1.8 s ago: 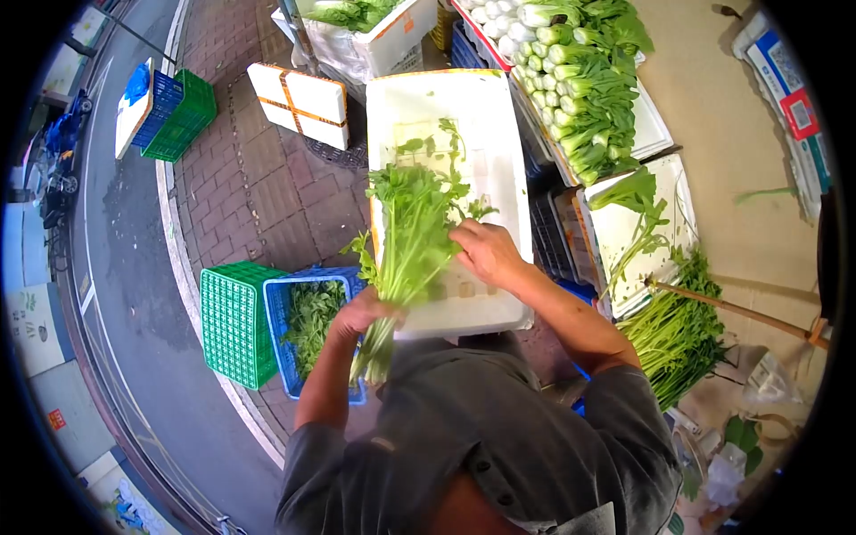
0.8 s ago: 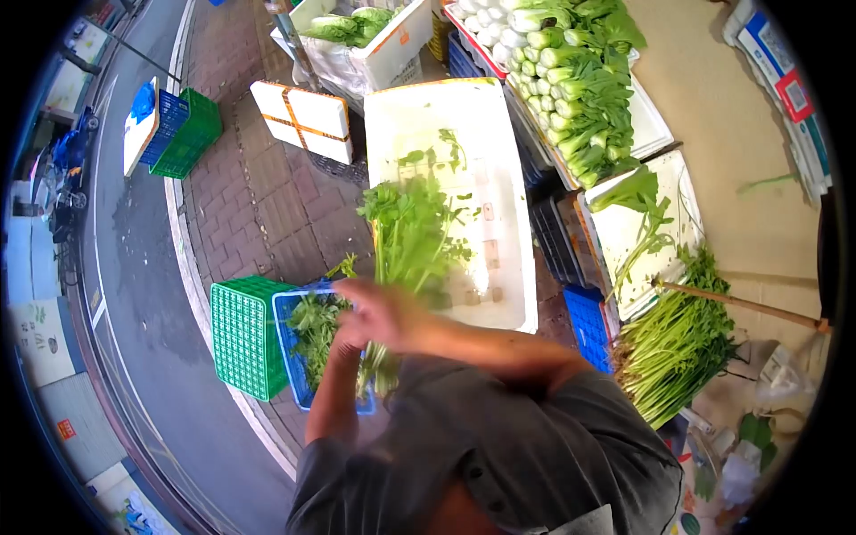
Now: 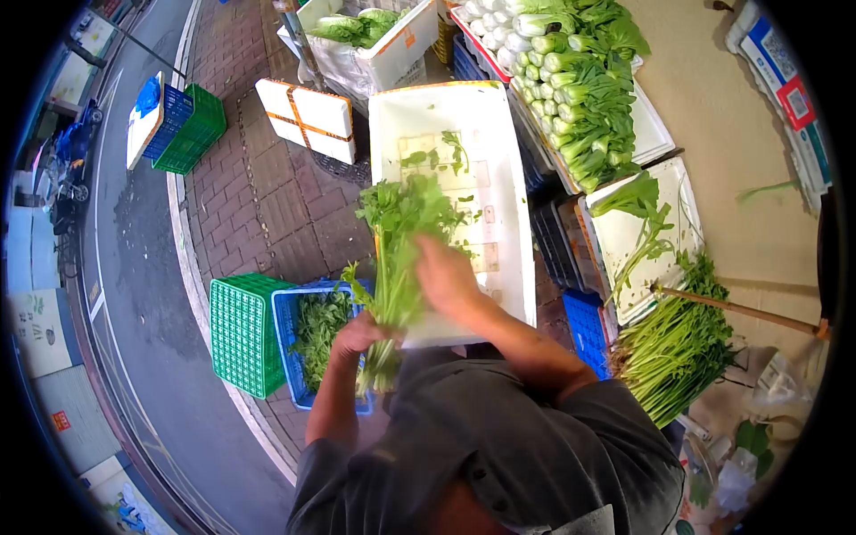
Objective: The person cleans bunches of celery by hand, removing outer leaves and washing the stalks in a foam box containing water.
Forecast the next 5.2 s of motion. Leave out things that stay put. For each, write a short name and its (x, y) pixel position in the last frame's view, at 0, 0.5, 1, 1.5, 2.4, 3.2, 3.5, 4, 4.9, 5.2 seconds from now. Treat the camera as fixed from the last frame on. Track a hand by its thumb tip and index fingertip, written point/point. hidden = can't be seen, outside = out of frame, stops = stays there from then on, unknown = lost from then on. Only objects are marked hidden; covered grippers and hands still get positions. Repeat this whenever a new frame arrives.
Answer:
leafy celery bunch: (400, 267) (396, 268) (396, 268) (398, 267) (422, 250) (411, 261) stops
left hand: (400, 334)/(404, 322) (394, 331)/(401, 316) (389, 330)/(397, 313) (387, 335)/(400, 316) (414, 321)/(416, 316) (413, 323)/(410, 322) (414, 322)/(411, 321) (412, 321)/(413, 317) (409, 330)/(413, 318) (408, 330)/(411, 314)
right hand: (420, 258)/(416, 238) (446, 236)/(443, 228) (458, 251)/(457, 244) (457, 246)/(453, 236) (392, 289)/(388, 274) (433, 260)/(417, 239) (426, 255)/(422, 230) (419, 250)/(423, 251) (428, 269)/(433, 264) (430, 281)/(428, 267)

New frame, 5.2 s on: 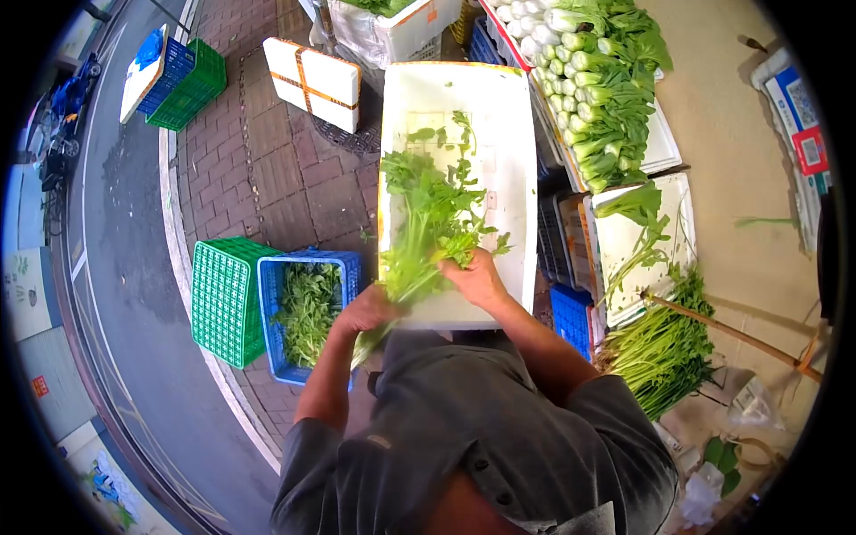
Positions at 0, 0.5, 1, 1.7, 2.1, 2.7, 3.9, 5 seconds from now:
leafy celery bunch: (417, 246) (416, 250) (411, 261) (377, 287) (372, 298) (387, 295) (397, 299) (288, 340)
leafy outer celery stalk: (463, 247) (459, 253) (459, 250) (405, 282) hidden hidden hidden hidden
left hand: (410, 313)/(413, 296) (404, 318)/(410, 303) (396, 327)/(397, 320) (387, 342)/(391, 318) (388, 349)/(394, 331) (395, 350)/(400, 332) (394, 356)/(394, 348) (309, 395)/(311, 373)
right hand: (439, 264)/(437, 249) (442, 276)/(436, 254) (443, 281)/(442, 270) (385, 306)/(370, 281) (381, 267)/(376, 265) (418, 270)/(407, 267) (431, 285)/(432, 283) (361, 279)/(356, 263)

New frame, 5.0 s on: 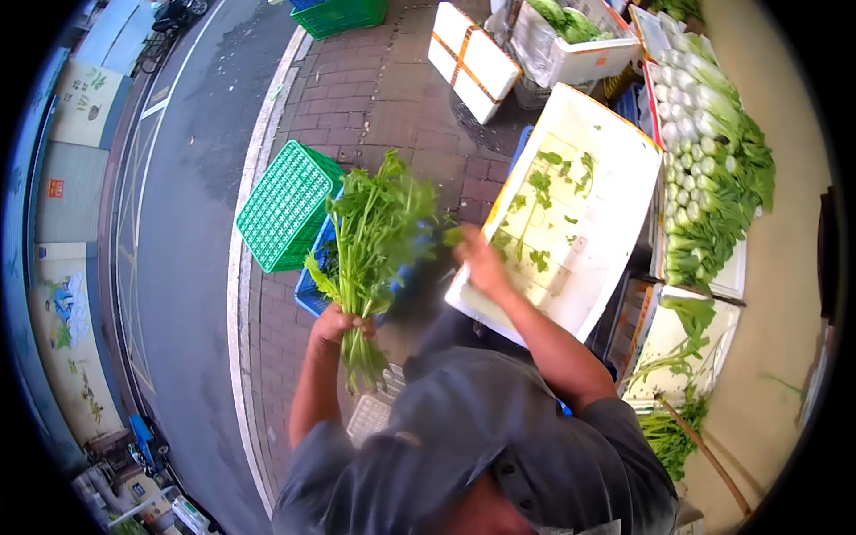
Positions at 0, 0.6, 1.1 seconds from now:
leafy celery bunch: (369, 261) (422, 174) (574, 203)
left hand: (360, 322)/(371, 304) (442, 201)/(440, 191) (558, 193)/(553, 186)
right hand: (470, 244)/(470, 228) (429, 272)/(456, 215) (579, 267)/(558, 242)

